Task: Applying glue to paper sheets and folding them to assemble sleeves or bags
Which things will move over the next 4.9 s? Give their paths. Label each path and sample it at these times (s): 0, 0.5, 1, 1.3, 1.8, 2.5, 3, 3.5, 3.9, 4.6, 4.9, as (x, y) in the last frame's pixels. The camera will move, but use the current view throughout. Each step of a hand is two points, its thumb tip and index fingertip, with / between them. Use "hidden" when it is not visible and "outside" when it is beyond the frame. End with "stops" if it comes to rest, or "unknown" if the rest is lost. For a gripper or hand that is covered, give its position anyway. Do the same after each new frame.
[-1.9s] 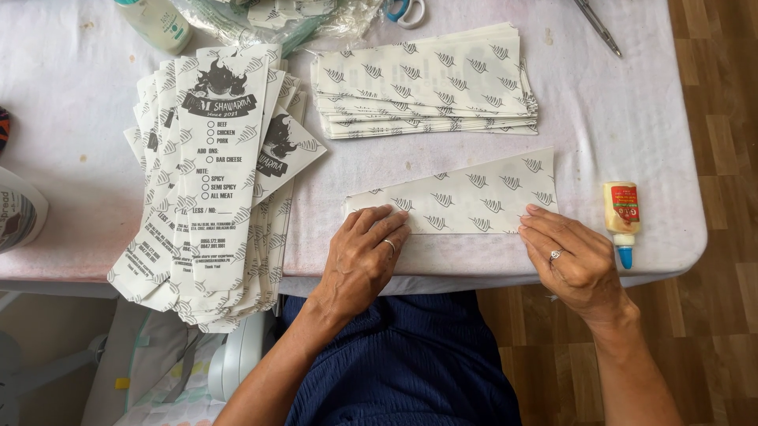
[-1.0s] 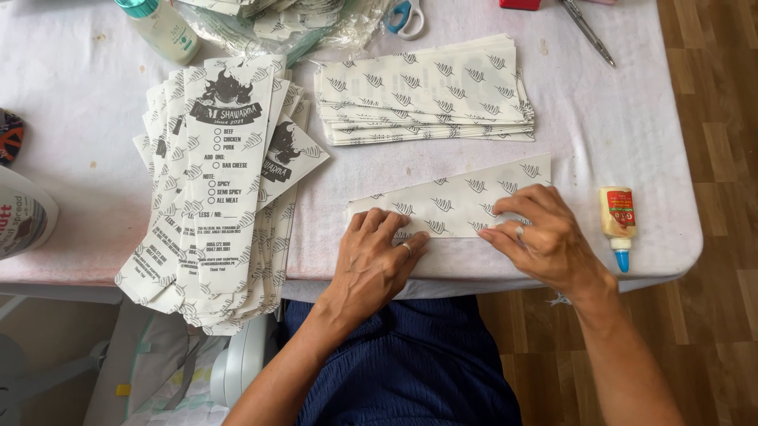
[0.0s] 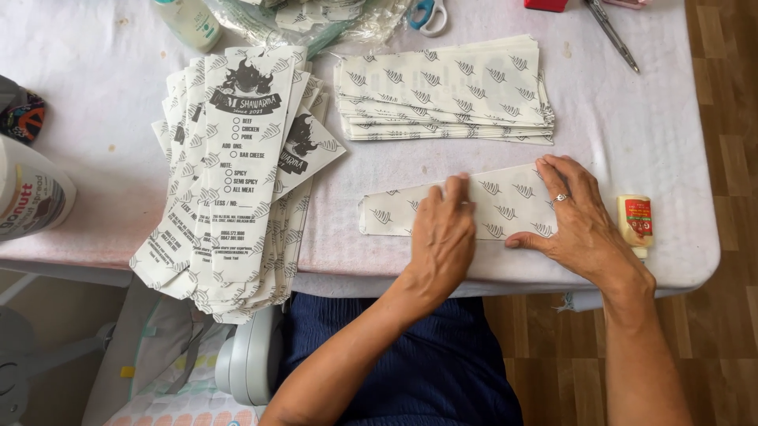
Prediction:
glue bottle with blue tip: (637, 228) (637, 228) (637, 228) (637, 228) (637, 228) (667, 232) (692, 236) (557, 240) (654, 249) (510, 241) (429, 233)
printed paper shawarma sleeve: (471, 206) (471, 210) (479, 206) (478, 207) (356, 182) (240, 168) stops
printed paper shawarma sleeve: (443, 83) (443, 83) (443, 83) (443, 83) (458, 80) (488, 211) (491, 208) (488, 213) (492, 213) (488, 213) (489, 207)
left hand: (454, 210)/(461, 211) (364, 242)/(383, 180) (415, 232)/(430, 194) (392, 245)/(449, 202) (320, 207)/(306, 170) (431, 244)/(433, 217) (424, 229)/(414, 238) (428, 211)/(418, 214) (426, 202)/(413, 205) (422, 199)/(417, 201) (420, 198)/(415, 198)
right hand: (508, 244)/(541, 159) (496, 218)/(526, 156) (514, 235)/(578, 158) (545, 287)/(586, 221) (502, 133)/(493, 93) (625, 227)/(609, 198) (686, 235)/(704, 241) (541, 245)/(561, 233) (647, 245)/(674, 248) (486, 246)/(510, 232) (419, 238)/(434, 228)

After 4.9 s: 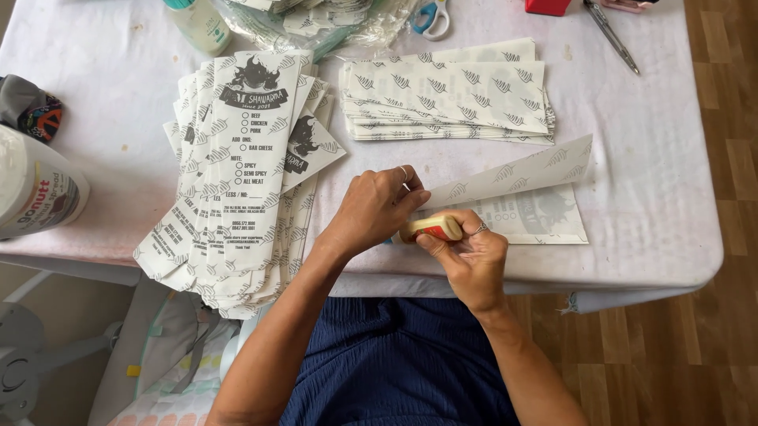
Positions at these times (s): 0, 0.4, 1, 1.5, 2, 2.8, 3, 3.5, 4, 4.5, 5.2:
glue bottle with blue tip: (430, 230) (635, 235) stops
printed paper shawarma sleeve: (488, 204) (482, 211) (475, 208) (476, 208) (473, 209) (475, 208) (475, 210) (474, 210) (477, 210) (424, 237) (238, 172)
printed paper shawarma sleeve: (448, 95) (448, 95) (448, 95) (448, 95) (448, 95) (448, 95) (448, 95) (448, 95) (448, 95) (448, 95) (475, 216)
left hand: (421, 196)/(416, 196) (429, 237)/(426, 232) (409, 237)/(419, 228) (406, 241)/(420, 226) (401, 251)/(424, 232) (445, 212)/(453, 187) (394, 219)/(382, 188) (435, 227)/(417, 188) (432, 234)/(410, 185) (395, 253)/(395, 209) (325, 186)/(333, 181)
right hand: (420, 236)/(435, 225) (647, 216)/(653, 193) (543, 242)/(539, 242) (544, 241)/(538, 242) (536, 243)/(516, 238) (496, 244)/(514, 175) (508, 245)/(540, 169) (485, 220)/(512, 176) (508, 294)/(544, 224) (538, 144)/(540, 113) (539, 256)/(500, 229)

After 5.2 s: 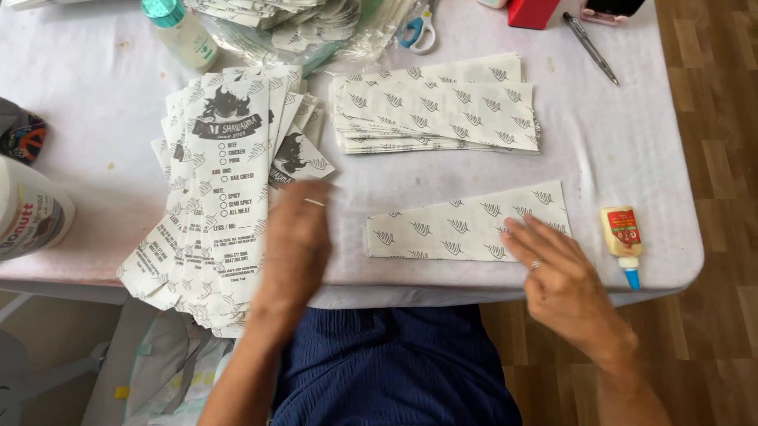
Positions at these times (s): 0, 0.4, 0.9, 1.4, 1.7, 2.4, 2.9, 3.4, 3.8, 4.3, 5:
glue bottle with blue tip: (623, 241) (624, 243) (608, 269) (573, 265) (547, 263) (622, 271) (440, 254) (622, 242) stops
printed paper shawarma sleeve: (471, 227) (478, 229) (483, 224) (485, 226) (488, 227) (488, 229) (488, 225) (479, 231) stops
left hand: (322, 200)/(330, 195) (424, 254)/(429, 238) (421, 245)/(414, 246) (412, 237)/(417, 237) (414, 230)/(415, 233) (416, 229)/(416, 233) (407, 220)/(412, 224) (408, 260)/(420, 250) (394, 253)/(403, 243) (387, 258)/(402, 245) (418, 265)/(419, 252)
right hand: (534, 265)/(496, 239) (614, 250)/(641, 219) (608, 273)/(633, 259) (570, 265)/(589, 252) (537, 264)/(557, 255) (615, 267)/(642, 267) (435, 255)/(449, 248) (626, 230)/(666, 222) (537, 268)/(531, 264) (535, 265)/(533, 267) (504, 256)/(512, 232)

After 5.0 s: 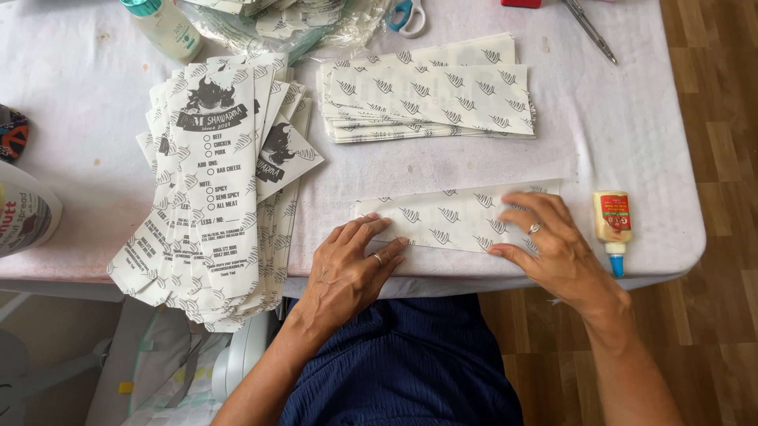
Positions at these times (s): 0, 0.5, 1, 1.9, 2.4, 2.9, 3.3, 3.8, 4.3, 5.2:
glue bottle with blue tip: (614, 227) (614, 227) (614, 227) (614, 227) (614, 227) (614, 227) (614, 227) (621, 203) (468, 199) (503, 208)
printed paper shawarma sleeve: (465, 219) (465, 219) (456, 218) (457, 239) (202, 166) (199, 179) stops
printed paper shawarma sleeve: (431, 97) (431, 97) (431, 97) (431, 97) (422, 101) (419, 191) (417, 186) (436, 175) (424, 175) (416, 174)
left hand: (403, 254)/(404, 241) (446, 222)/(451, 188) (390, 236)/(398, 190) (432, 275)/(454, 227) (187, 187)/(146, 160) (365, 217)/(371, 193) (356, 216)/(369, 205) (370, 204)/(364, 202) (355, 181)/(352, 182) (352, 168)/(344, 174)
right hand: (491, 242)/(500, 217) (496, 255)/(510, 187) (445, 278)/(467, 186) (557, 245)/(594, 190) (450, 141)/(405, 86) (447, 225)/(410, 189) (498, 218)/(497, 193) (620, 204)/(644, 191) (473, 207)/(488, 192) (507, 209)/(526, 201)

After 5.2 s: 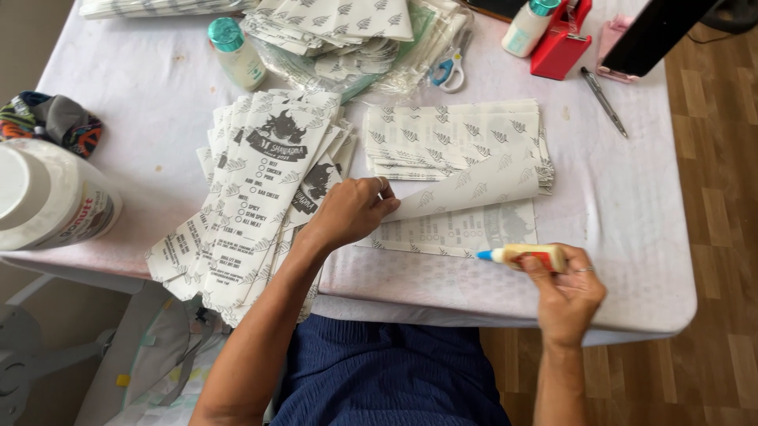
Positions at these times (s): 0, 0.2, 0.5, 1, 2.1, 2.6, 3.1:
glue bottle with blue tip: (527, 257) (454, 246) (396, 236) (590, 238) (592, 249) stops
left hand: (394, 203)/(384, 207) (395, 199)/(385, 204) (391, 201)/(388, 201) (397, 243)/(398, 242) (388, 246)/(395, 241) (412, 266)/(413, 245) (450, 219)/(450, 207)
right hand: (527, 257)/(544, 252) (453, 250)/(466, 242) (400, 239)/(410, 228) (596, 231)/(602, 211) (508, 256)/(503, 255) (464, 244)/(460, 239) (476, 255)/(482, 199)

